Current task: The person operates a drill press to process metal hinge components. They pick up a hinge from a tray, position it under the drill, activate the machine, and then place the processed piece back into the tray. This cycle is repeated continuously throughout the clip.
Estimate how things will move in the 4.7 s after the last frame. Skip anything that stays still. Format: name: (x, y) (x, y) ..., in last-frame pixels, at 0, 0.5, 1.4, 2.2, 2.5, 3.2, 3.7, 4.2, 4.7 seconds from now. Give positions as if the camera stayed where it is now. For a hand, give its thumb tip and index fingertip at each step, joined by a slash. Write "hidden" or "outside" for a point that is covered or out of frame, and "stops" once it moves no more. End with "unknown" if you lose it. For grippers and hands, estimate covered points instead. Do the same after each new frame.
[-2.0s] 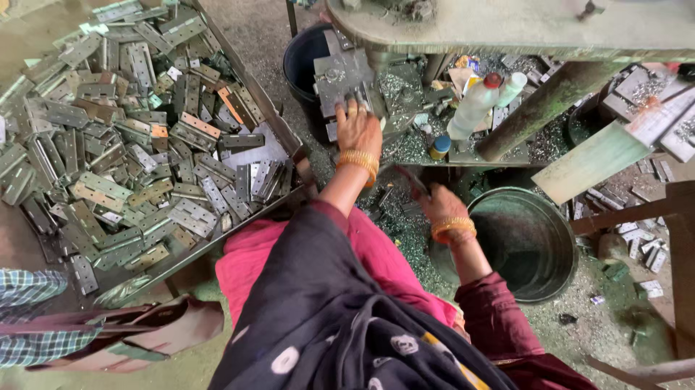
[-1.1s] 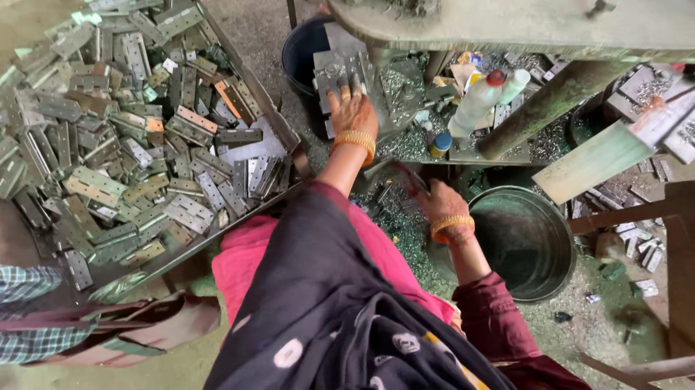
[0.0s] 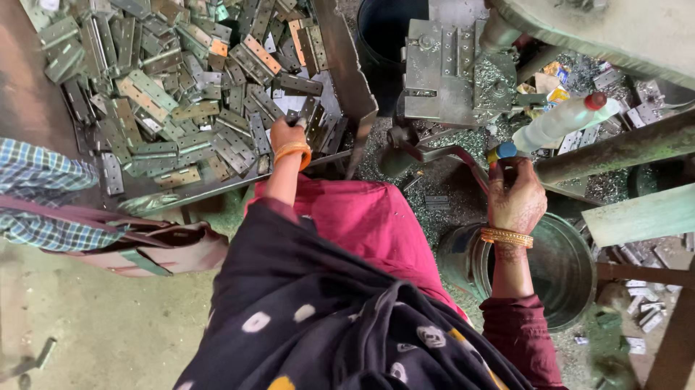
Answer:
bent metal drill press lever: (465, 156) (478, 160) (462, 175) (462, 171) (460, 179) (466, 168) (465, 170) (459, 183) (461, 182)
steel hinge: (293, 117) (466, 57) (467, 52) (462, 40) (461, 38) (475, 109) (467, 95) (459, 90) (467, 72)
left hand: (302, 119)/(296, 118) (449, 102)/(459, 75) (458, 115)/(446, 103) (446, 92)/(440, 89) (446, 94)/(445, 81) (446, 135)/(449, 121) (459, 111)/(450, 102) (460, 119)/(446, 106) (458, 99)/(453, 96)
right hand: (495, 163)/(507, 156) (498, 167)/(512, 163) (468, 196)/(478, 201) (469, 199)/(476, 200) (456, 203)/(470, 209) (474, 192)/(485, 192) (473, 196)/(483, 187) (459, 208)/(467, 206) (460, 203)/(470, 212)

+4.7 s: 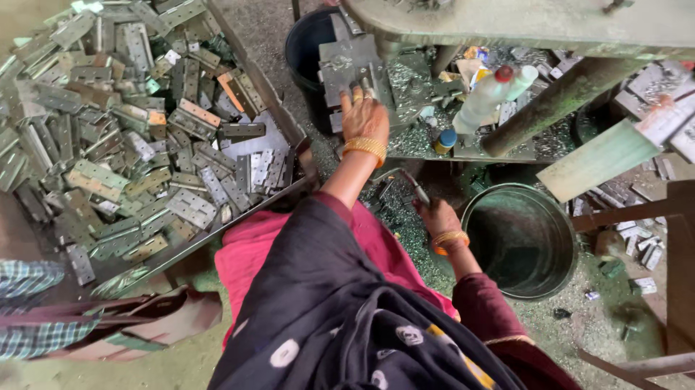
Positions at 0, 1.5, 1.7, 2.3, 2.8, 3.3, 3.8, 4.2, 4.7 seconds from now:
steel hinge: hidden (257, 170) (257, 170) (255, 162) (246, 145) (367, 76) (365, 68) (368, 62) (361, 58)
left hand: (377, 108)/(374, 106) (305, 146)/(303, 131) (241, 188)/(227, 189) (272, 169)/(260, 163) (256, 152)/(247, 138) (393, 129)/(374, 109) (384, 118)/(369, 105) (382, 122)/(373, 108) (374, 111)/(367, 106)
right hand: (413, 199)/(427, 205) (415, 200)/(425, 199) (421, 199)/(432, 199) (424, 200)/(435, 200) (421, 190)/(436, 185) (417, 194)/(436, 187) (418, 197)/(428, 195) stops

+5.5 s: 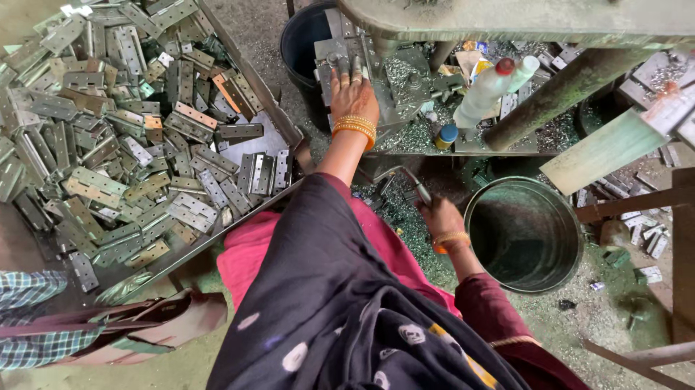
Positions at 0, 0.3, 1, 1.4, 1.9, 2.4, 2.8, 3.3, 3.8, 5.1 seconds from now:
steel hinge: (356, 52) (359, 58) (381, 99) (378, 95) (369, 97) (375, 82) (371, 83) (363, 78) (364, 81) (367, 64)
left hand: (370, 90)/(365, 84) (372, 94)/(363, 83) (385, 113)/(377, 105) (389, 116)/(371, 100) (384, 118)/(367, 103) (381, 103)/(369, 91) (381, 105)/(369, 91) (375, 108)/(367, 98) (374, 114)/(366, 99) (376, 104)/(366, 90)
right hand: (417, 200)/(432, 202) (421, 197)/(437, 188) (428, 179)/(442, 163) (426, 181)/(441, 164) (417, 205)/(431, 205) (420, 201)/(433, 200) (422, 195)/(434, 197) (417, 194)/(433, 194) (418, 198)/(433, 197) (422, 200)/(435, 196)

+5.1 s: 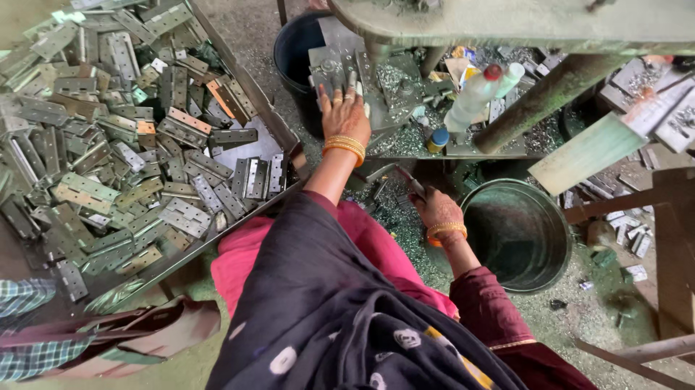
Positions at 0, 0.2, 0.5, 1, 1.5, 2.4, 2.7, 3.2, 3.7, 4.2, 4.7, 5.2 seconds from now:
bent metal drill press lever: (405, 175) (403, 173) (403, 177) (402, 176) (401, 189) (401, 174) (387, 145) (386, 143) (395, 153) (402, 161) (401, 172) (400, 178)
steel hinge: (354, 71) (359, 87) (355, 83) (350, 72) (353, 88) hidden hidden hidden hidden hidden hidden hidden
steel hinge: hidden hidden hidden hidden (236, 183) (236, 183) (236, 183) (247, 169) (236, 159) (356, 79) (356, 80) (350, 68)
left hand: (364, 110)/(354, 97) (367, 122)/(357, 106) (362, 113)/(352, 104) (358, 113)/(350, 102) (361, 122)/(354, 112) (312, 152)/(310, 133) (240, 191)/(230, 179) (251, 177)/(244, 172) (236, 163)/(227, 159) (365, 122)/(355, 101) (372, 122)/(365, 122) (367, 108)/(360, 103)
right hand: (412, 203)/(424, 199) (411, 194)/(427, 192) (411, 198)/(426, 195) (409, 201)/(422, 202) (406, 213)/(417, 211) (417, 201)/(435, 193) (414, 137)/(425, 141) (423, 144)/(431, 152) (424, 162)/(433, 164) (422, 182)/(430, 172) (419, 195)/(428, 194) (413, 199)/(425, 198)

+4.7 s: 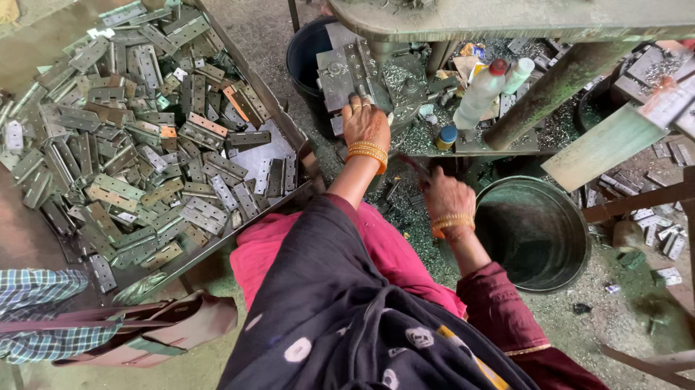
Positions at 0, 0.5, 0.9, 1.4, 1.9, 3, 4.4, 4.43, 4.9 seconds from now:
steel hinge: (363, 71) (357, 60) (351, 46) (346, 55) (384, 123) (366, 96) (374, 90) (373, 86) (376, 93)
left hand: (380, 114)/(373, 114) (376, 100)/(368, 96) (367, 97)/(361, 87) (365, 95)/(358, 79) (378, 143)/(383, 135) (376, 110)/(367, 105) (380, 116)/(373, 111) (381, 115)/(374, 111) (384, 120)/(377, 114)
right hand: (429, 186)/(439, 186) (424, 191)/(435, 190) (424, 189)/(438, 191) (419, 198)/(429, 196) (420, 185)/(436, 172) (424, 187)/(439, 181) (421, 192)/(434, 192) (422, 191)/(436, 190) (420, 200)/(433, 200)

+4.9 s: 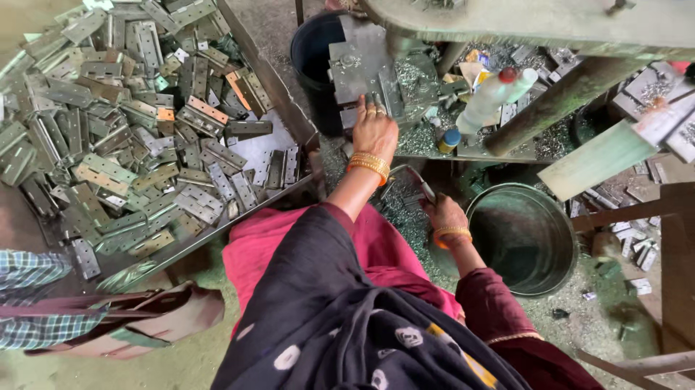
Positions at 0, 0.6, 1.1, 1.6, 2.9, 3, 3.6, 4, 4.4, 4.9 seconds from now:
bent metal drill press lever: (416, 177) (415, 173) (413, 168) (416, 173) (397, 143) (400, 144) (410, 158) (411, 166) (416, 167) (415, 172)
steel hinge: (384, 91) (376, 82) (370, 69) (370, 61) hidden hidden hidden hidden hidden hidden
steel hinge: (276, 170) (276, 170) (276, 170) (276, 170) (250, 126) (298, 90) (369, 61) (369, 60) (372, 50) (372, 54)
left hand: (388, 119)/(381, 112) (377, 107)/(371, 102) (372, 96)/(366, 91) (378, 89)/(375, 79) (254, 132)/(247, 119) (296, 120)/(301, 103) (384, 109)/(371, 105) (380, 107)/(371, 103) (377, 107)/(371, 99) (371, 97)/(365, 90)
right hand: (420, 201)/(432, 201) (425, 191)/(439, 194) (421, 188)/(438, 193) (427, 200)/(437, 194) (412, 151)/(434, 148) (414, 153)/(433, 152) (412, 182)/(432, 177) (419, 190)/(432, 188) (416, 194)/(429, 194) (418, 197)/(429, 197)

